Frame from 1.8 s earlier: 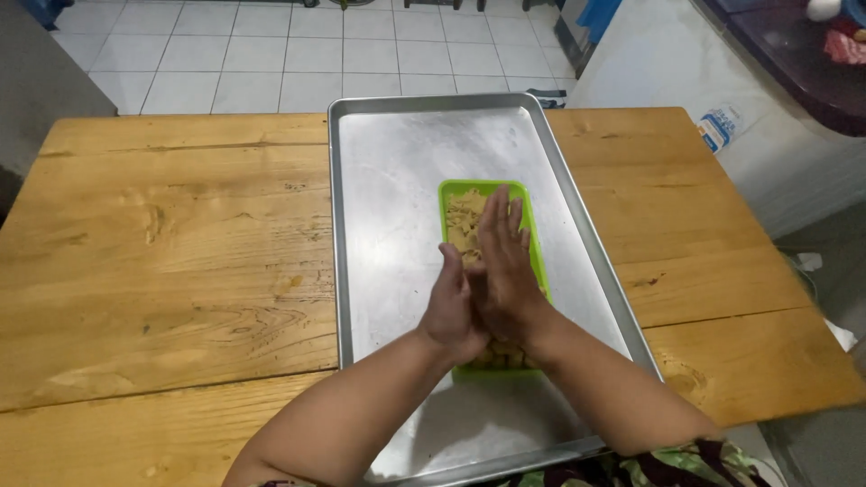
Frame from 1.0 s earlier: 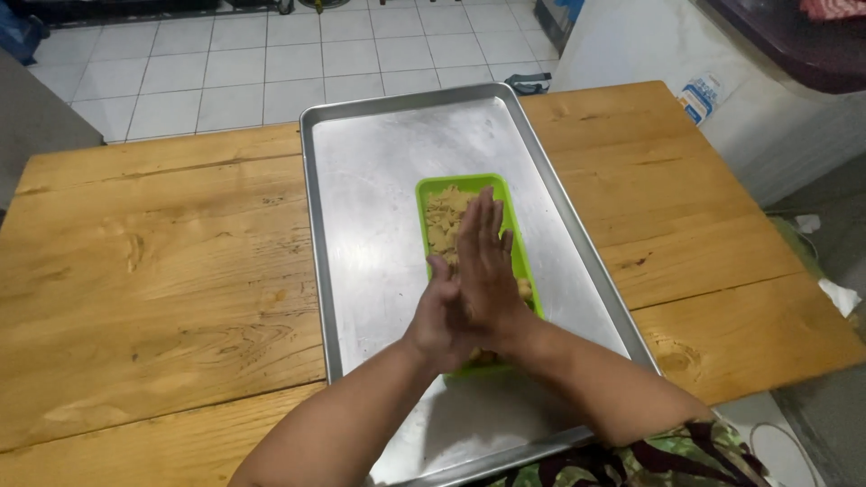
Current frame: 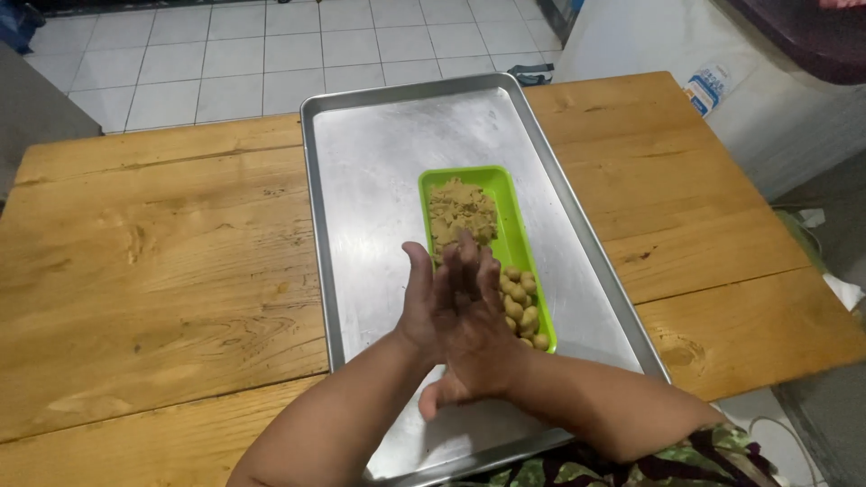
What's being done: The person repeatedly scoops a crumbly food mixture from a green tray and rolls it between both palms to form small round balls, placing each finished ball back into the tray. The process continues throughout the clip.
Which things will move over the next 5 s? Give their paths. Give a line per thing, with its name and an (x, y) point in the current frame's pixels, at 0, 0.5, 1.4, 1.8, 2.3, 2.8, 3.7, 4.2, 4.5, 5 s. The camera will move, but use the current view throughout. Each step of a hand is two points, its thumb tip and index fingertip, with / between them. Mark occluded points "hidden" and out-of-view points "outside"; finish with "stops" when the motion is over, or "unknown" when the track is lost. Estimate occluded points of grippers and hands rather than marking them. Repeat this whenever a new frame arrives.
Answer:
left hand: (403, 244)/(470, 239) (400, 237)/(513, 222) (419, 308)/(506, 207) (389, 289)/(490, 208) (387, 237)/(514, 207) (397, 239)/(510, 205) (398, 246)/(486, 238) (403, 356)/(430, 271) (417, 257)/(504, 193) (428, 384)/(473, 237)
right hand: (431, 417)/(445, 273) (446, 360)/(480, 229) (465, 333)/(494, 213) (437, 330)/(478, 228) (466, 305)/(499, 199) (468, 282)/(501, 189) (463, 310)/(468, 208) (437, 345)/(460, 239) (453, 330)/(475, 225) (445, 352)/(484, 232)

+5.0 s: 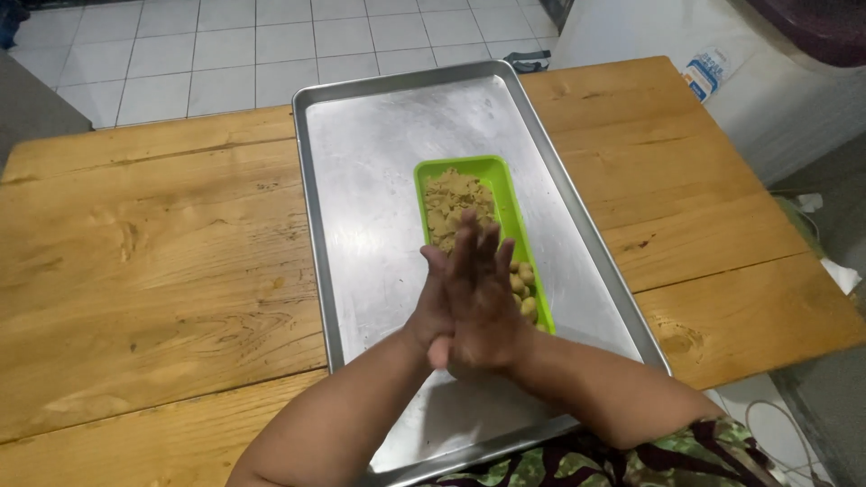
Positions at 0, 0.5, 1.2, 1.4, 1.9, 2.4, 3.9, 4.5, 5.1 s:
small tan dough ball: hidden hidden hidden hidden (468, 289) (521, 272) hidden hidden hidden
small tan dough ball: hidden hidden hidden hidden hidden hidden hidden (460, 249) (439, 251)
left hand: (426, 378)/(469, 229) (388, 262)/(486, 215) (394, 228)/(514, 182) (411, 255)/(450, 237) (399, 225)/(458, 229) (405, 198)/(440, 205) (447, 209)/(443, 209) (417, 208)/(451, 221) (442, 225)/(453, 224)
right hand: (443, 346)/(480, 223) (425, 397)/(445, 260) (470, 293)/(501, 181) (450, 324)/(481, 212) (463, 310)/(453, 267) (527, 273)/(517, 258) (491, 220)/(496, 221) (461, 241)/(453, 243) (451, 271)/(449, 262)

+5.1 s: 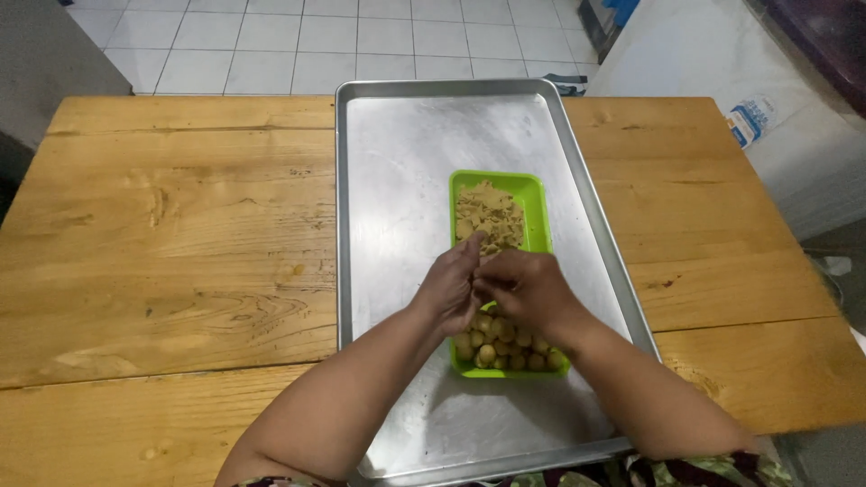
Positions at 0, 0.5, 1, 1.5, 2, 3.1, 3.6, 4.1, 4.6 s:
left hand: (471, 239)/(479, 238) (390, 210)/(462, 203) (401, 237)/(480, 232) (432, 250)/(529, 213) (453, 333)/(512, 220) (426, 233)/(547, 218) (438, 252)/(547, 249) (447, 373)/(483, 231) (432, 235)/(531, 235)
right hand: (474, 287)/(474, 277) (495, 229)/(496, 223) (447, 378)/(430, 279) (465, 292)/(514, 214) (461, 357)/(501, 236) (474, 295)/(531, 212) (474, 315)/(521, 209) (467, 345)/(501, 228) (457, 348)/(482, 238)

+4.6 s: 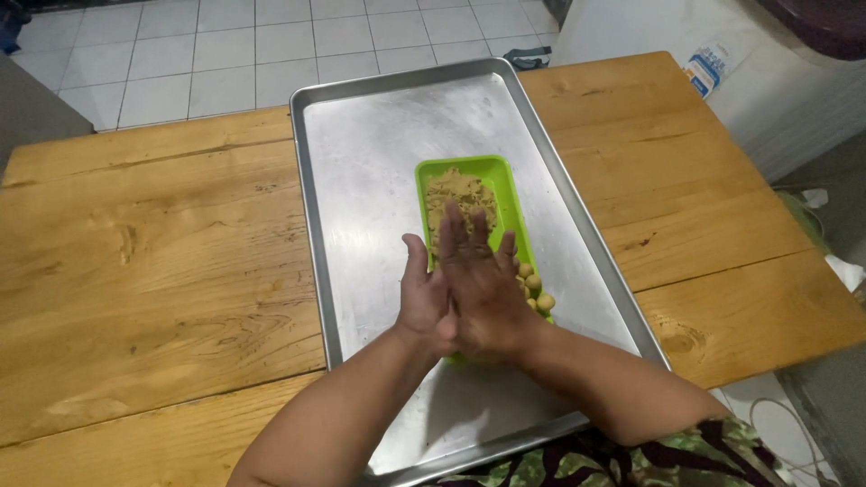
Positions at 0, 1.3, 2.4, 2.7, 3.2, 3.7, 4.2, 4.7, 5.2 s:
left hand: (396, 228)/(494, 214) (396, 246)/(474, 219) (417, 257)/(504, 241) (399, 268)/(491, 203) (389, 230)/(507, 185) (392, 240)/(500, 205) (386, 232)/(502, 190) (400, 241)/(505, 225) (401, 244)/(500, 221)
right hand: (434, 335)/(447, 224) (432, 360)/(451, 242) (445, 316)/(488, 193) (447, 320)/(477, 214) (466, 309)/(495, 200) (456, 287)/(498, 191) (464, 304)/(495, 189) (443, 332)/(467, 215) (423, 359)/(442, 238)

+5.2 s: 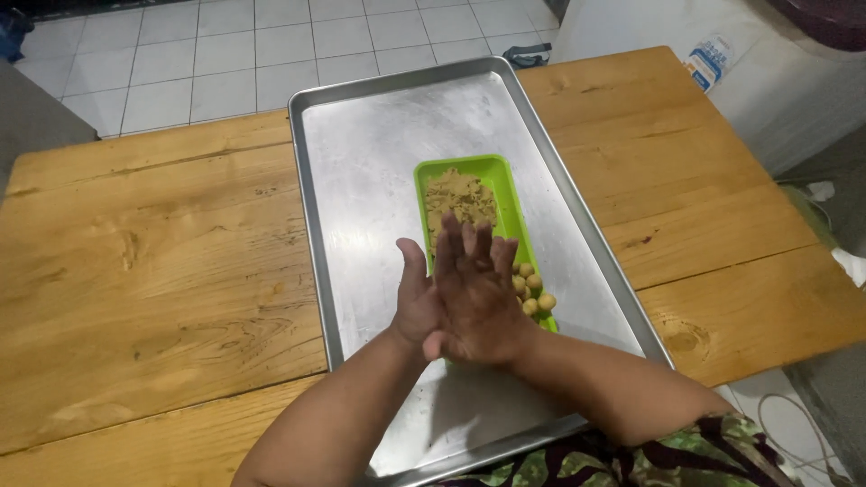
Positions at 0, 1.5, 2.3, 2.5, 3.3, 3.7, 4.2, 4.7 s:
small tan dough ball: hidden (463, 286) (487, 280) (472, 277) stops
left hand: (398, 245)/(497, 221) (389, 218)/(487, 215) (384, 200)/(413, 201) (384, 203)/(404, 202) (420, 222)/(411, 212) (438, 246)/(419, 227) (432, 271)/(423, 238) (433, 267)/(426, 240)
right hand: (422, 360)/(440, 238) (451, 292)/(468, 210) (487, 278)/(480, 265) (490, 264)/(484, 259) (451, 279)/(443, 227) (446, 259)/(443, 233) (455, 221)/(441, 196) (469, 213)/(469, 191)

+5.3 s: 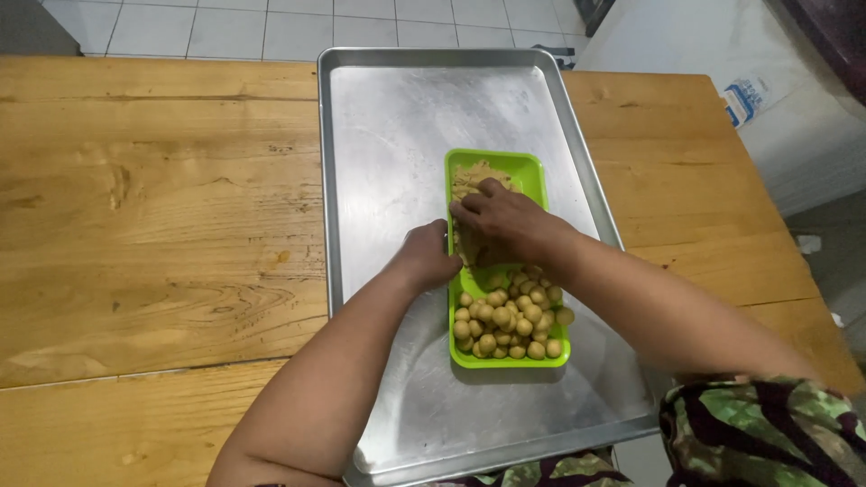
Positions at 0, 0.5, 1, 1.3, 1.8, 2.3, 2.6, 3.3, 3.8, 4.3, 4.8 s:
lump of crumbly tan dough: hidden (461, 226) (492, 194) (491, 195) hidden hidden hidden hidden hidden hidden hidden
left hand: (454, 260)/(448, 238) (451, 258)/(446, 240) (450, 267)/(465, 197) (452, 265)/(477, 191) (463, 265)/(483, 195) (465, 265)/(471, 192) (463, 268)/(461, 212) (455, 263)/(451, 236) (455, 263)/(454, 253) (453, 255)/(435, 231) (448, 246)/(439, 244)
right hand: (482, 254)/(460, 216) (475, 230)/(471, 214) (511, 199)/(500, 180) (497, 202)/(491, 189) (489, 209)/(483, 188) (509, 205)/(504, 194) (481, 241)/(469, 226) (464, 228)/(465, 220) (477, 234)/(467, 234) (467, 220)/(462, 216) (454, 224)/(455, 209)

